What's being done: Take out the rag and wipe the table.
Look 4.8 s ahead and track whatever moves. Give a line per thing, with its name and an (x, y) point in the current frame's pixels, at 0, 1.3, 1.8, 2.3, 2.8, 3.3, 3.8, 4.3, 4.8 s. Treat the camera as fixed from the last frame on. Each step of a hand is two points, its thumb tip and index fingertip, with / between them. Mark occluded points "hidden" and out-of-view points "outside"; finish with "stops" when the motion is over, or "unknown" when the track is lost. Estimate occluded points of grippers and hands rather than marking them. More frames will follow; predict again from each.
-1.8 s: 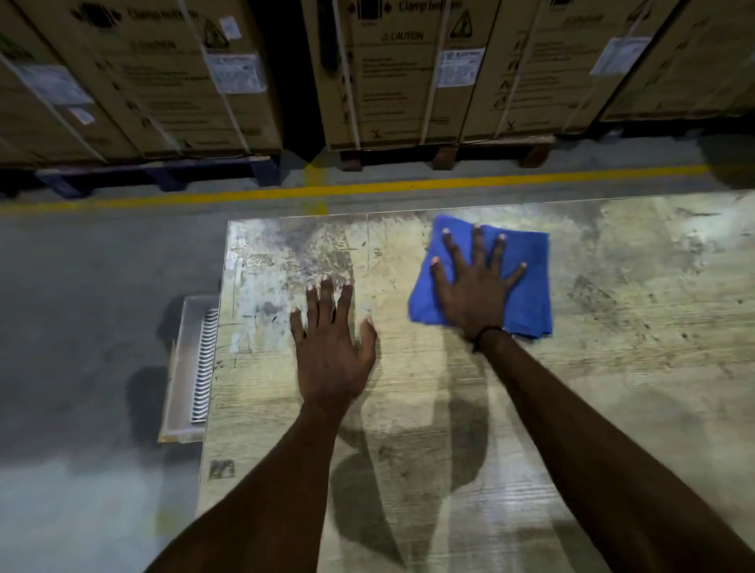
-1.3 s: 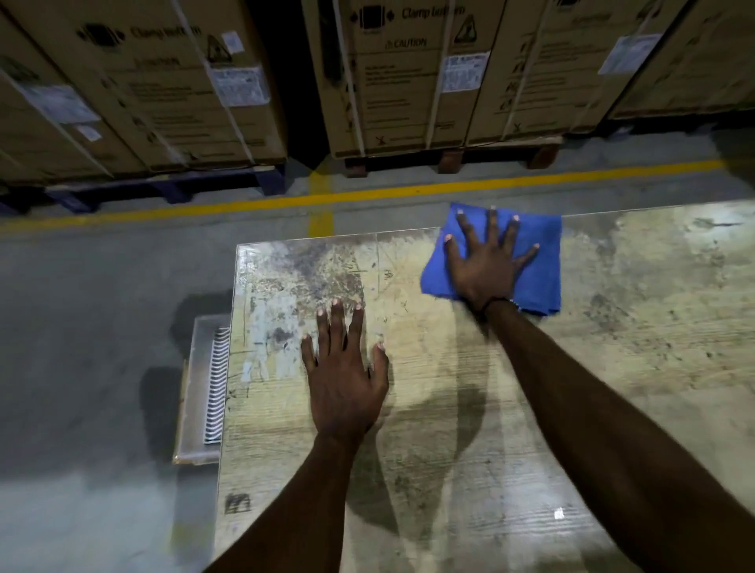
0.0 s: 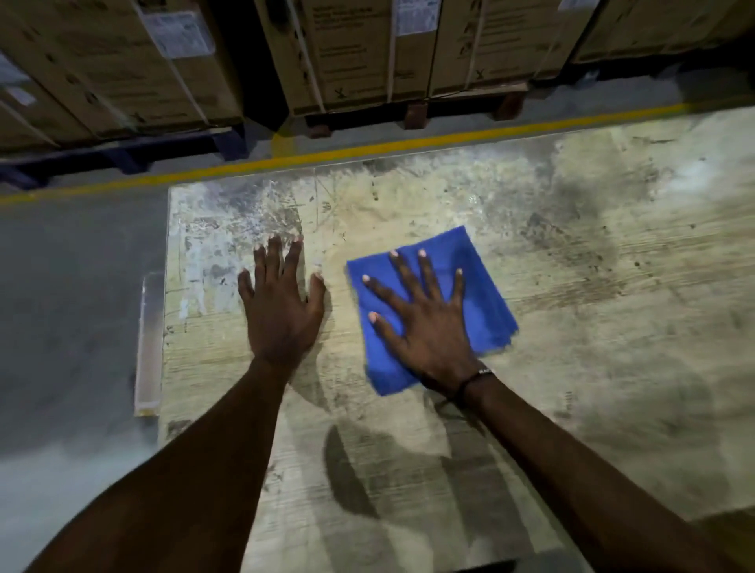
blue folded rag: (429, 308) (681, 404) (671, 369) (637, 323) (617, 283) (573, 257) (534, 254) (498, 216) (528, 198)
left hand: (314, 275)/(292, 242) (454, 420)/(418, 378) (459, 336)/(423, 300) (450, 293)/(417, 260) (452, 293)/(419, 259) stops
right hand: (377, 316)/(376, 276) (620, 387)/(630, 346) (609, 358)/(618, 318) (578, 314)/(584, 278) (561, 282)/(564, 245) (522, 258)/(521, 223) (486, 259)/(482, 224) (455, 232)/(445, 199) (482, 203)/(479, 172)

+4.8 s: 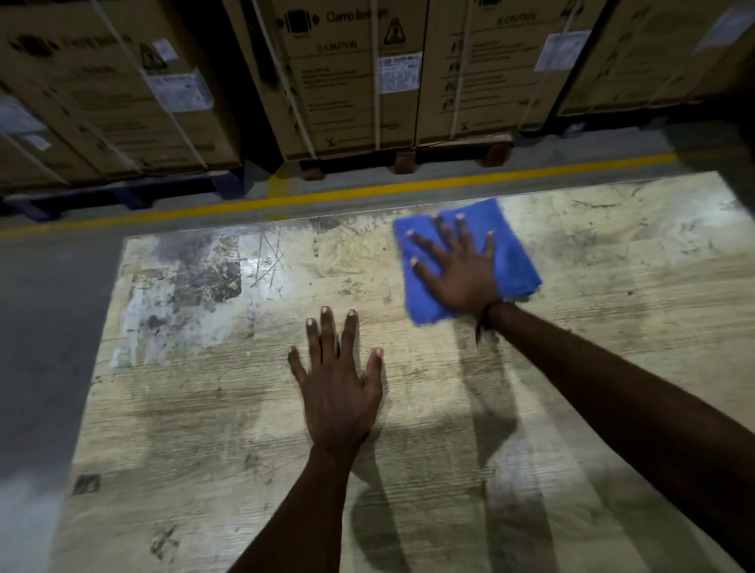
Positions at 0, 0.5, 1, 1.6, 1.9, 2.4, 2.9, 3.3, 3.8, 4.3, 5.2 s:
blue folded rag: (462, 260) (488, 287) (486, 327) (541, 348) (462, 430) (493, 424) (603, 464) (748, 487) (723, 420) (647, 408) (578, 344)
left hand: (374, 351)/(347, 313) (375, 352)/(347, 313) (374, 352)/(347, 314) (375, 352)/(347, 316) (374, 351)/(346, 316) (371, 358)/(349, 323) (465, 508)/(434, 451) (510, 486)/(476, 432) (491, 375)/(457, 335) stops
right hand: (416, 264)/(417, 232) (442, 292)/(439, 259) (439, 335)/(434, 296) (486, 341)/(490, 301) (408, 434)/(405, 386) (438, 422)/(442, 375) (537, 444)/(550, 400) (681, 463)/(683, 412) (658, 406)/(659, 363) (590, 409)/(583, 366) (528, 343)/(527, 304)

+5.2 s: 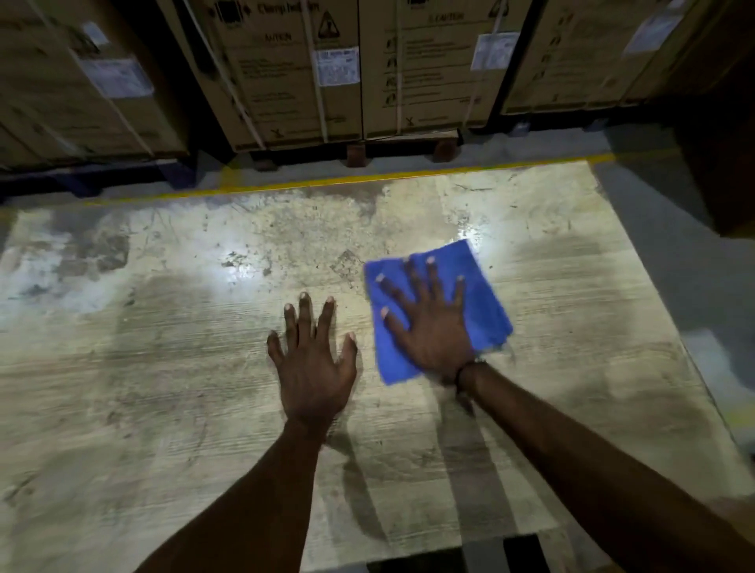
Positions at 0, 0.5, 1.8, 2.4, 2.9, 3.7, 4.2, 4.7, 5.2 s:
blue folded rag: (434, 311) (462, 255) (384, 262) (429, 306) (438, 309) (514, 307) (517, 348) (525, 437) (515, 488)
left hand: (348, 338)/(325, 300) (347, 336)/(324, 299) (347, 338)/(325, 302) (346, 338)/(322, 300) (347, 336)/(323, 298) (349, 337)/(325, 302) (349, 337)/(325, 303) (348, 338)/(326, 304) (357, 373)/(337, 335)
right hand: (390, 310)/(392, 275) (418, 248)/(430, 220) (343, 284)/(337, 251) (384, 312)/(386, 276) (392, 301)/(401, 269) (468, 295)/(480, 266) (468, 337)/(480, 304) (469, 423)/(475, 382) (460, 480)/(460, 435)

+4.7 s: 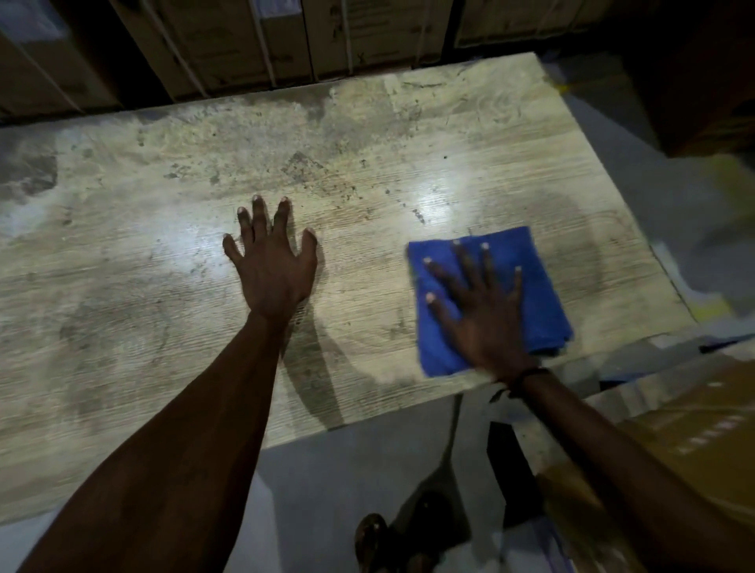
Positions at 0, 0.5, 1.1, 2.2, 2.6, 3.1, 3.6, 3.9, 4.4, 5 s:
blue folded rag: (486, 300) (479, 344) (601, 318) (618, 253) (577, 263) (537, 210) (496, 172) (515, 102) (513, 93) (521, 80)
left hand: (306, 232)/(280, 204) (318, 262)/(295, 231) (434, 305)/(407, 267) (471, 221)/(447, 190) (465, 222)/(446, 190) (452, 210)/(425, 178) (401, 134)/(373, 113) (400, 133)/(373, 110) stops
right hand: (433, 297)/(436, 260) (428, 346)/(424, 306) (550, 307)/(558, 268) (563, 246)/(568, 211) (526, 263)/(523, 227) (489, 214)/(488, 179) (453, 177)/(449, 147) (469, 96)/(477, 74) (469, 88)/(475, 67) (487, 73)/(493, 51)

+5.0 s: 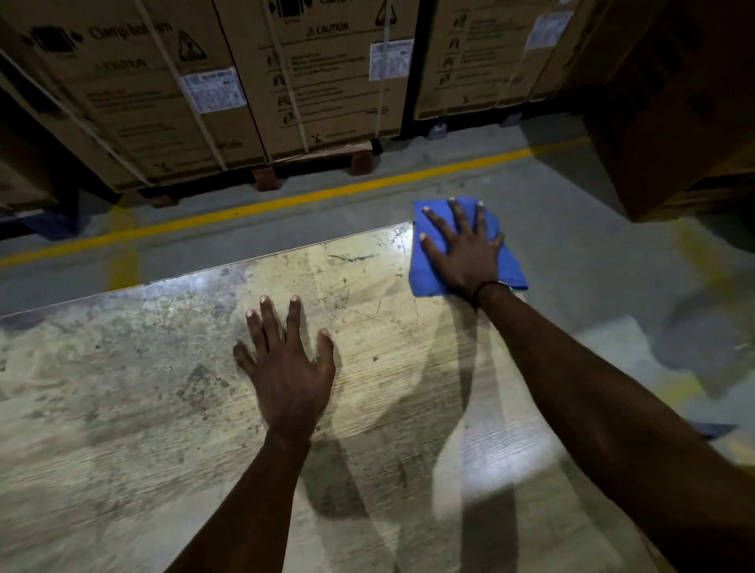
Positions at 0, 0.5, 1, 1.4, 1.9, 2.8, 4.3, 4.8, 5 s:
blue folded rag: (462, 247) (479, 279) (489, 314) (499, 428) (521, 526) (448, 521) (282, 293) (314, 292) (265, 389)
left hand: (321, 335)/(290, 301) (322, 334)/(290, 301) (323, 334)/(292, 301) (322, 339)/(294, 305) (352, 476)/(328, 427) (344, 558)/(320, 500) (170, 387)/(141, 348) stops
right hand: (424, 240)/(431, 211) (436, 273)/(443, 241) (442, 308)/(449, 272) (446, 426)/(448, 382) (458, 521)/(462, 471) (383, 528)/(390, 471) (222, 291)/(238, 256) (258, 290)/(275, 256) (214, 402)/(211, 358)

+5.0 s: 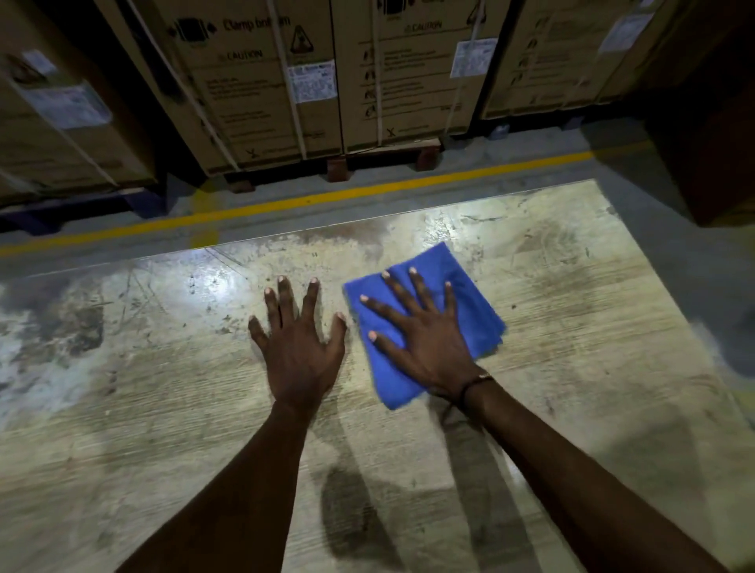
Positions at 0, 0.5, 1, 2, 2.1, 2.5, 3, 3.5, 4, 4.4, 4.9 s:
blue folded rag: (421, 323) (429, 358) (434, 346) (454, 373) (464, 441) (494, 386) (537, 445) (493, 482) (437, 535) outside outside
left hand: (336, 317)/(309, 282) (337, 315)/(309, 281) (336, 316)/(310, 282) (338, 316)/(311, 285) (338, 316)/(311, 286) (339, 320)/(312, 288) (347, 533)/(326, 477) outside/(250, 520) (226, 570)/(198, 511) (188, 523)/(164, 471) (184, 431)/(165, 386)
right hand: (375, 332)/(372, 293) (380, 372)/(375, 329) (387, 355)/(387, 313) (402, 372)/(410, 331) (408, 446)/(410, 396) (435, 382)/(446, 339) (474, 436)/(488, 390) (425, 481)/(438, 430) (365, 528)/(382, 470) outside/(321, 558) (276, 570)/(289, 509)

